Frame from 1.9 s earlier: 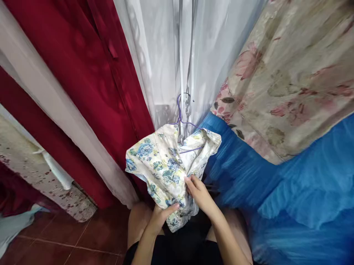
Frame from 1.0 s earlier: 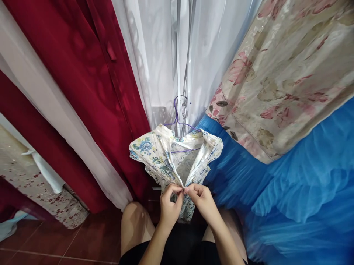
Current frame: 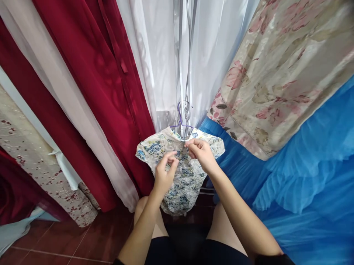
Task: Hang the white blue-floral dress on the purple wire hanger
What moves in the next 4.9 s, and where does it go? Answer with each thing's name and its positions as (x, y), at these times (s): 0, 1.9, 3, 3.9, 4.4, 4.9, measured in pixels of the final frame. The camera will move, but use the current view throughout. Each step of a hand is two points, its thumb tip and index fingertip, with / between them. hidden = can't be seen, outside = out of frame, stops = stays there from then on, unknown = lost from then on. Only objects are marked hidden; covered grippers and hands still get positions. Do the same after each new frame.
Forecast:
white blue-floral dress: (181, 171) (218, 186) (182, 166) (180, 180) (173, 206) (187, 175)
purple wire hanger: (181, 125) (181, 125) (181, 125) (181, 151) (181, 164) (191, 124)
right hand: (186, 143)/(186, 149) (230, 156)/(235, 160) (206, 140)/(200, 135) (204, 193)/(184, 170) (234, 167)/(229, 172) (240, 142)/(235, 145)

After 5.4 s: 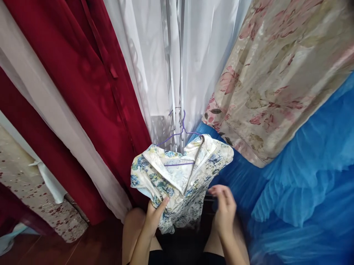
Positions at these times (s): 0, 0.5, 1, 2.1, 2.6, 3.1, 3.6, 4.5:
white blue-floral dress: (180, 184) (179, 184) (184, 181) (182, 176) (184, 171) (191, 175) (215, 200) (176, 186)
left hand: (167, 196)/(165, 190) (168, 199)/(165, 192) (161, 196)/(151, 189) (178, 178)/(179, 168) (150, 135)/(153, 137) (152, 174)/(150, 174) (191, 183)/(194, 185) (148, 170)/(146, 164)
right hand: (216, 187)/(214, 189) (180, 193)/(182, 200) (183, 199)/(189, 211) (187, 155)/(186, 159) (181, 162)/(185, 168) (197, 178)/(195, 183) (197, 183)/(189, 194) (196, 153)/(196, 142)

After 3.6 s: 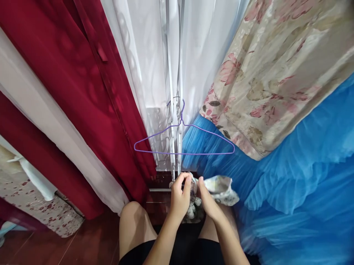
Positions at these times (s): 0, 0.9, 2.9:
white blue-floral dress: (213, 194) (173, 180) (184, 178)
left hand: (189, 177)/(192, 179) (144, 165)/(142, 159) (138, 148)/(139, 147)
right hand: (195, 178)/(187, 188) (194, 147)/(194, 135) (232, 143)/(209, 148)

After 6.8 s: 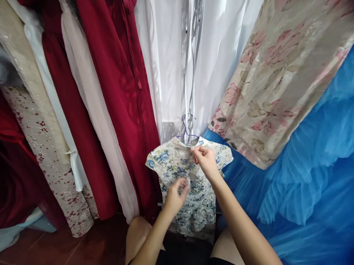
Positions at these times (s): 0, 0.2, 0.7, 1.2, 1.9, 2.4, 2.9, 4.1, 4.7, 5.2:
white blue-floral dress: (189, 181) (188, 181) (181, 172) (195, 181) (200, 219) (227, 228) (208, 177) (186, 176) (152, 215) (197, 180)
purple wire hanger: (187, 135) (187, 135) (187, 135) (187, 135) (187, 135) (187, 135) (187, 135) (187, 135) (144, 156) (212, 125)
left hand: (189, 186)/(190, 184) (183, 155)/(186, 148) (145, 139)/(148, 141) (167, 172)/(167, 175) (195, 189)/(198, 191) (204, 249)/(201, 238) (191, 181)/(184, 189) (159, 139)/(160, 140) (158, 132)/(171, 146) (164, 153)/(175, 154)
right hand: (191, 148)/(192, 154) (189, 150)/(192, 157) (182, 166)/(186, 171) (207, 184)/(206, 189) (199, 207)/(192, 210) (229, 197)/(228, 201) (211, 133)/(211, 134) (217, 148)/(220, 155) (196, 169)/(191, 157) (245, 145)/(242, 150)

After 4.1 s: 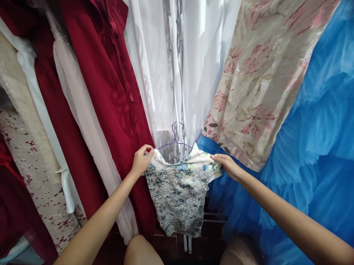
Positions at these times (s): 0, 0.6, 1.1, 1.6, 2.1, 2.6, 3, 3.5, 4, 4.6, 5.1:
white blue-floral dress: (181, 185) (146, 233) (192, 189) (190, 195) (185, 191) (188, 197) (187, 200) (186, 197) (188, 194) (186, 190) (189, 187)
purple wire hanger: (176, 144) (138, 169) (202, 133) (185, 143) (187, 148) stops
left hand: (153, 150)/(154, 151) (150, 143)/(164, 156) (158, 164)/(169, 164) (176, 211)/(173, 204) (189, 226)/(185, 209) unknown
right hand: (210, 155)/(214, 161) (189, 178)/(185, 166) (235, 150)/(233, 155) (230, 172)/(231, 169) (190, 199)/(195, 213) (204, 205)/(209, 220) (207, 205)/(210, 219) (211, 203)/(215, 217) (216, 200)/(218, 209) (210, 208)/(216, 224) (191, 218)/(188, 231)

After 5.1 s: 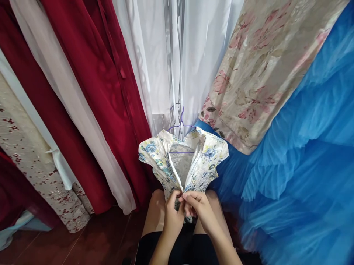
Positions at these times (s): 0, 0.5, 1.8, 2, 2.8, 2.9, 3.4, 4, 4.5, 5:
white blue-floral dress: (183, 168) (180, 168) (181, 158) (185, 167) (188, 183) (200, 183) (202, 225) (213, 221) (181, 174) (181, 179)
left hand: (185, 197)/(186, 200) (189, 201)/(189, 206) (134, 140)/(134, 145) (144, 165)/(144, 166) (159, 179)/(161, 185) (180, 185)/(181, 191) (196, 206)/(200, 196) (186, 244)/(186, 228) (148, 154)/(147, 154) (147, 156)/(142, 155)
right hand: (183, 194)/(181, 205) (188, 142)/(185, 148) (181, 167)/(181, 177) (185, 173)/(186, 184) (199, 192)/(200, 200) (198, 203)/(195, 191) (197, 204)/(191, 203) (218, 225)/(217, 217) (199, 148)/(195, 139) (197, 152)/(195, 152)

